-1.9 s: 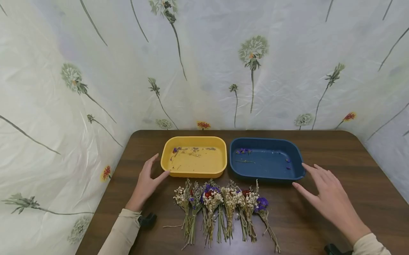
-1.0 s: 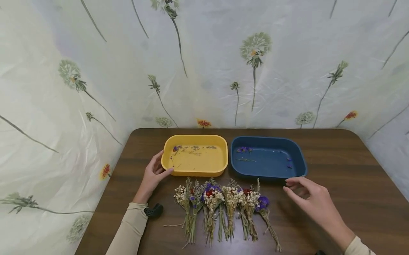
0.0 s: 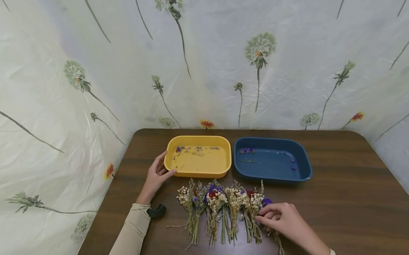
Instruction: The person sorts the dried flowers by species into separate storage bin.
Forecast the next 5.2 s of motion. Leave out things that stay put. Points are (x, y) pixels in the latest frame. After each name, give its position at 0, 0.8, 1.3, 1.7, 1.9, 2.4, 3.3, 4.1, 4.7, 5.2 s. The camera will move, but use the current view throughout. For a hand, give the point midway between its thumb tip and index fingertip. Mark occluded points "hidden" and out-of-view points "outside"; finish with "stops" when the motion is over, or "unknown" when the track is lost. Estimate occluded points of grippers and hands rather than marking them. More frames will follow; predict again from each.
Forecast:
white and red dried flower bouquet: (253, 211) (252, 211) (254, 212) (255, 212) (257, 209) (254, 202) (238, 178) (219, 158) (206, 153) (201, 152)
right hand: (262, 214) (258, 218) (261, 218) (262, 218) (263, 217) (262, 209) (246, 184) (229, 164) (215, 158) (210, 157)

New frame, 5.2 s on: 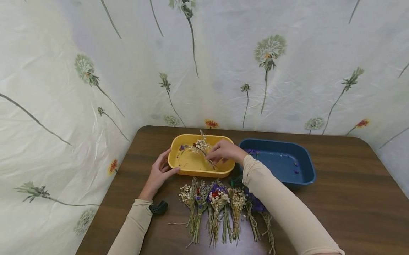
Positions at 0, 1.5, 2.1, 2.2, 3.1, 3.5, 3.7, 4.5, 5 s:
right hand: (214, 156) (214, 160) (218, 156) (220, 157) (239, 178) (245, 188) (250, 192) (245, 213) (244, 215)

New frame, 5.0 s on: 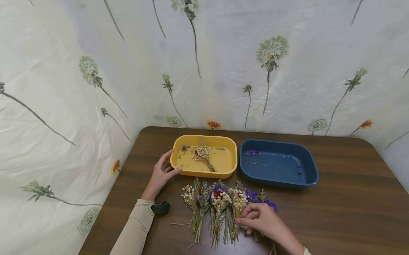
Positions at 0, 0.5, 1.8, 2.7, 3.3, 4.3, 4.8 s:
cream dried flower bouquet: (238, 210) (238, 210) (242, 208) (241, 193) (235, 177) (220, 156) (214, 153)
right hand: (246, 216) (244, 215) (251, 213) (249, 193) (244, 178) (229, 158) (224, 153)

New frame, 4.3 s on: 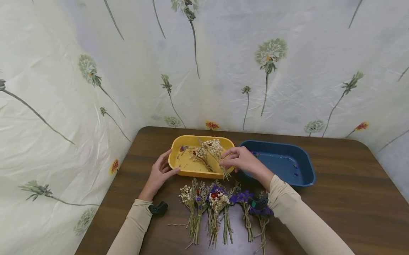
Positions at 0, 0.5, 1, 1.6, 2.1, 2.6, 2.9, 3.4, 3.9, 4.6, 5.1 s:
cream dried flower bouquet: (219, 157) (212, 153) stops
right hand: (228, 159) (222, 154) (221, 156) (220, 158) (221, 157) (221, 155) (223, 155) (227, 156) (233, 166) (231, 191) (227, 209)

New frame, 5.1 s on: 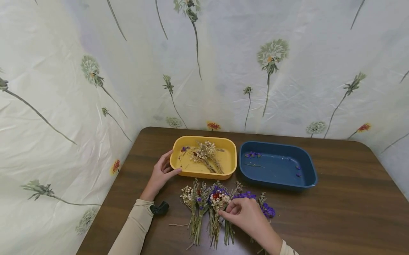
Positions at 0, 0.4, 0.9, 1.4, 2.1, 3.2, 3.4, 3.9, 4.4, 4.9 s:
white dried bouquet with large red bloom: (218, 212) (218, 212) (220, 212) (221, 213) (222, 210) (226, 190) (227, 181) (225, 166) (215, 160) (208, 158)
right hand: (229, 210) (223, 219) (223, 220) (225, 219) (226, 217) (233, 192) (234, 183) (235, 170) (228, 162) (220, 157)

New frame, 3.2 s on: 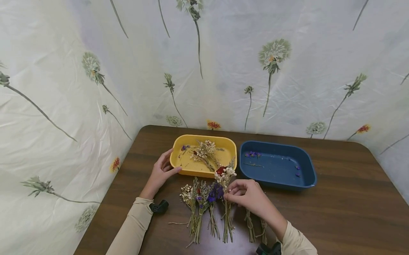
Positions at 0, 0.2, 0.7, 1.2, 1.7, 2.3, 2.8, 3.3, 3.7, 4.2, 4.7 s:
white dried bouquet with large red bloom: (226, 189) (227, 180) (225, 166) (215, 159) (209, 157) (203, 159) (203, 162) stops
right hand: (233, 191) (234, 182) (235, 169) (228, 161) (220, 157) (213, 159) (213, 160) (212, 158) (210, 159) (208, 170) (206, 187)

